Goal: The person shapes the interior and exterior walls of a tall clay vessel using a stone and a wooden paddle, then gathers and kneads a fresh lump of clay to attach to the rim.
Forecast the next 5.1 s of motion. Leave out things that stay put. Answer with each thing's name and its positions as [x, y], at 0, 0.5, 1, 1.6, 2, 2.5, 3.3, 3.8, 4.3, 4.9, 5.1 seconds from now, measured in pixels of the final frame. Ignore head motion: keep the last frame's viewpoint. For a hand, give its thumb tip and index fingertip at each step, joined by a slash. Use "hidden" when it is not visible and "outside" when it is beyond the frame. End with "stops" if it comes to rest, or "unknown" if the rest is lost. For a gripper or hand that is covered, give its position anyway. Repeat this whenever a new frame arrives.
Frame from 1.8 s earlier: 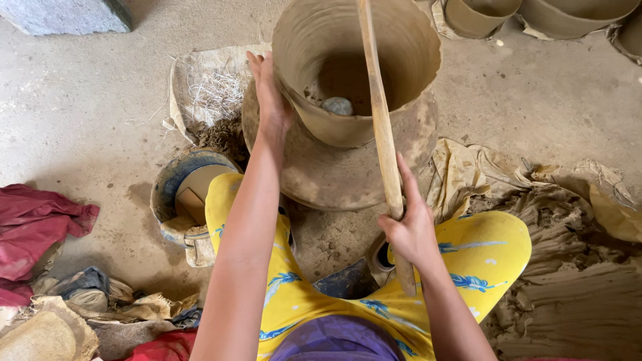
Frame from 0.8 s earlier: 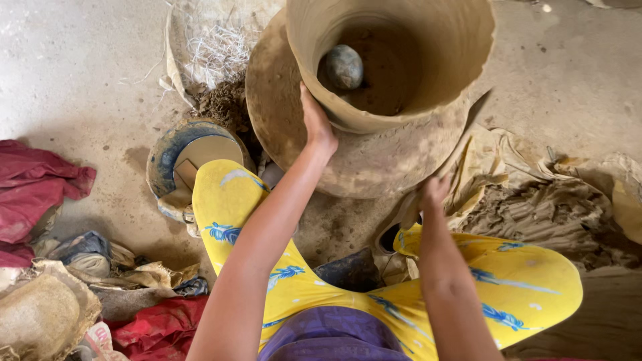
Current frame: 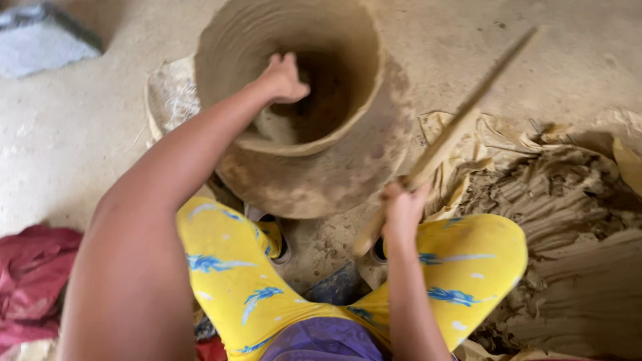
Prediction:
tall clay vessel: [289, 75] [289, 75] [266, 72] [285, 67] [288, 62] [283, 61] [284, 62] [283, 67] [274, 69] stops
wooden paddle: [446, 138] [349, 167] [319, 170] [353, 172] [372, 172] [326, 164] [323, 171] [374, 170] [347, 173] [364, 170] [321, 170]
round gray stone: [297, 80] [290, 83] hidden hidden hidden hidden hidden [294, 109] hidden hidden hidden
round pottery turntable: [311, 130] [311, 130] [292, 123] [299, 124] [301, 124] [300, 123] [297, 124] stops
left hand: [305, 89]/[290, 54] [304, 109]/[288, 72] [292, 93]/[305, 102] [298, 91]/[305, 109] [295, 84]/[306, 104] [304, 82]/[309, 102] [306, 84]/[315, 105] [300, 90]/[304, 109] [292, 83]/[292, 101] [295, 91]/[295, 110] [299, 87]/[300, 106]
right hand: [389, 191]/[416, 170] [322, 207]/[342, 181] [306, 215]/[329, 173] [322, 212]/[351, 185] [325, 206]/[357, 187] [320, 206]/[355, 177] [305, 216]/[330, 181] [332, 201]/[360, 182] [323, 203]/[357, 179] [329, 203]/[354, 180] [308, 214]/[331, 173]

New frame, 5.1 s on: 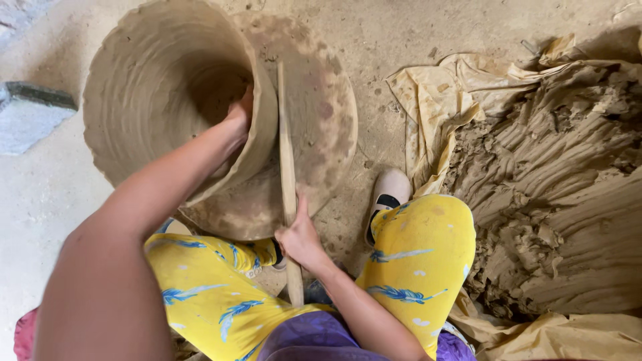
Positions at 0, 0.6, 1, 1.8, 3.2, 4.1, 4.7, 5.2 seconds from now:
tall clay vessel: [183, 100] [184, 105] [177, 105] [172, 99] [181, 99] [167, 110] [167, 110] [190, 116]
wooden paddle: [288, 178] [363, 151] [362, 150] [287, 170] [304, 174] [416, 134] [396, 171] [385, 190]
round gray stone: hidden [246, 115] [241, 111] hidden hidden [245, 102] [208, 148] [208, 148]
round pottery turntable: [256, 126] [258, 129] [254, 126] [253, 122] [261, 127] [253, 152] stops
left hand: [253, 82]/[266, 99] [241, 87]/[255, 101] [228, 80]/[247, 97] [246, 75]/[262, 93] [259, 73]/[279, 88] [253, 74]/[235, 71] [78, 108]/[35, 93] [177, 156]/[135, 127]
right hand: [283, 231]/[301, 178] [308, 208]/[339, 175] [305, 206]/[345, 176] [286, 220]/[314, 177] [294, 215]/[322, 173] [356, 201]/[406, 162] [395, 186]/[419, 170] [400, 171]/[417, 166]

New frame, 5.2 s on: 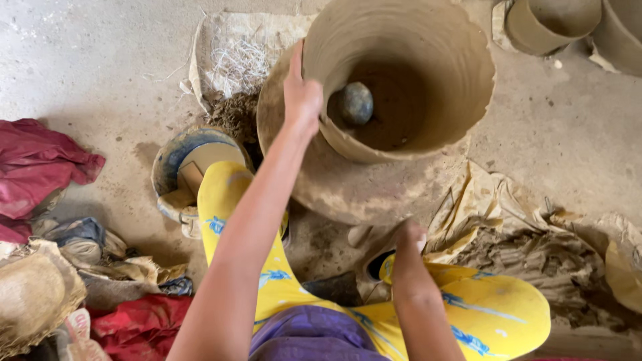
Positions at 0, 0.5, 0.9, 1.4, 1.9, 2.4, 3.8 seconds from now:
tall clay vessel: [396, 76] [394, 95] [396, 97] [393, 85] stops
round pottery turntable: [361, 132] [366, 142] stops
left hand: [316, 89]/[299, 41] [301, 36]/[317, 40] [295, 82]/[306, 75] [306, 50]/[326, 46] [290, 35]/[305, 34] [325, 97]/[283, 58] [322, 93]/[292, 48]
right hand: [409, 221]/[419, 226] [549, 121]/[527, 102] [502, 113]/[480, 93] [478, 127]/[467, 107] [539, 129]/[506, 112] [564, 137]/[541, 119] [575, 142]/[557, 128]

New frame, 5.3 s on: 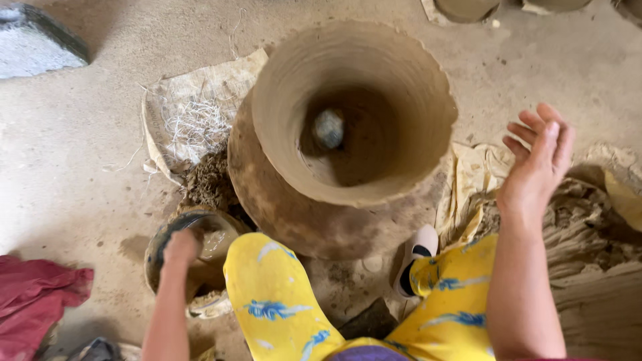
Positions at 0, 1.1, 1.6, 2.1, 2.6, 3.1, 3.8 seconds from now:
tall clay vessel: [353, 113] [288, 103] [351, 149] [397, 159] stops
left hand: [197, 237]/[195, 239] [217, 63]/[205, 68] [358, 191]/[352, 177] [422, 163]/[423, 137] [513, 243]/[508, 231] [495, 236]/[494, 231] [495, 242]/[493, 236]
right hand: [551, 124]/[533, 112] [581, 140]/[564, 123] [589, 184]/[614, 168] [544, 310]/[567, 300] [555, 280]/[576, 259] [528, 269]/[552, 275] [481, 312]/[495, 318]

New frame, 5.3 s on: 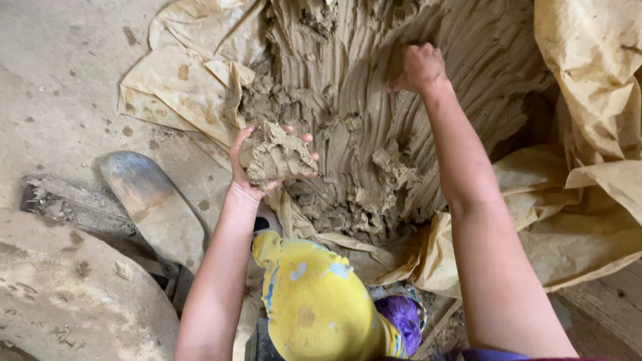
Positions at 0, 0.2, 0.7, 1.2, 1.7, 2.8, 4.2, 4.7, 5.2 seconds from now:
lump of clay: [276, 155] [274, 159] [276, 178] [282, 133] [245, 167] [288, 153] [278, 151] [279, 159] [291, 135]
left hand: [250, 125]/[288, 128] [250, 128]/[286, 133] [246, 142]/[285, 148] [249, 112]/[285, 112] [207, 155]/[243, 137] [250, 143]/[285, 130] [251, 143]/[277, 130] [246, 145]/[276, 133] [254, 122]/[293, 120]
right hand: [389, 90]/[414, 61] [382, 124]/[407, 116] [376, 208]/[389, 197] [433, 158]/[432, 146] [381, 234]/[393, 162] [626, 203]/outside [367, 146]/[398, 139] [381, 195]/[382, 177] unknown

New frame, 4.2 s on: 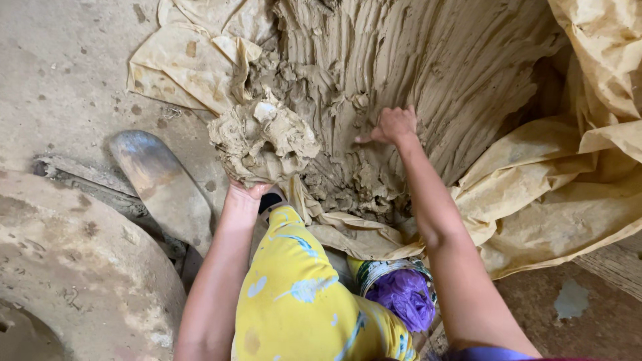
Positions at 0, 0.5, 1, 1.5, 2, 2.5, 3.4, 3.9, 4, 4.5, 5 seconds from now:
lump of clay: [263, 140] [263, 148] [277, 126] [225, 122] outside outside outside outside outside outside outside
left hand: [235, 132]/[262, 119] [229, 133]/[260, 120] [238, 110]/[279, 110] [154, 102]/[210, 82] unknown
right hand: [356, 141]/[388, 135] [370, 190]/[372, 171] unknown

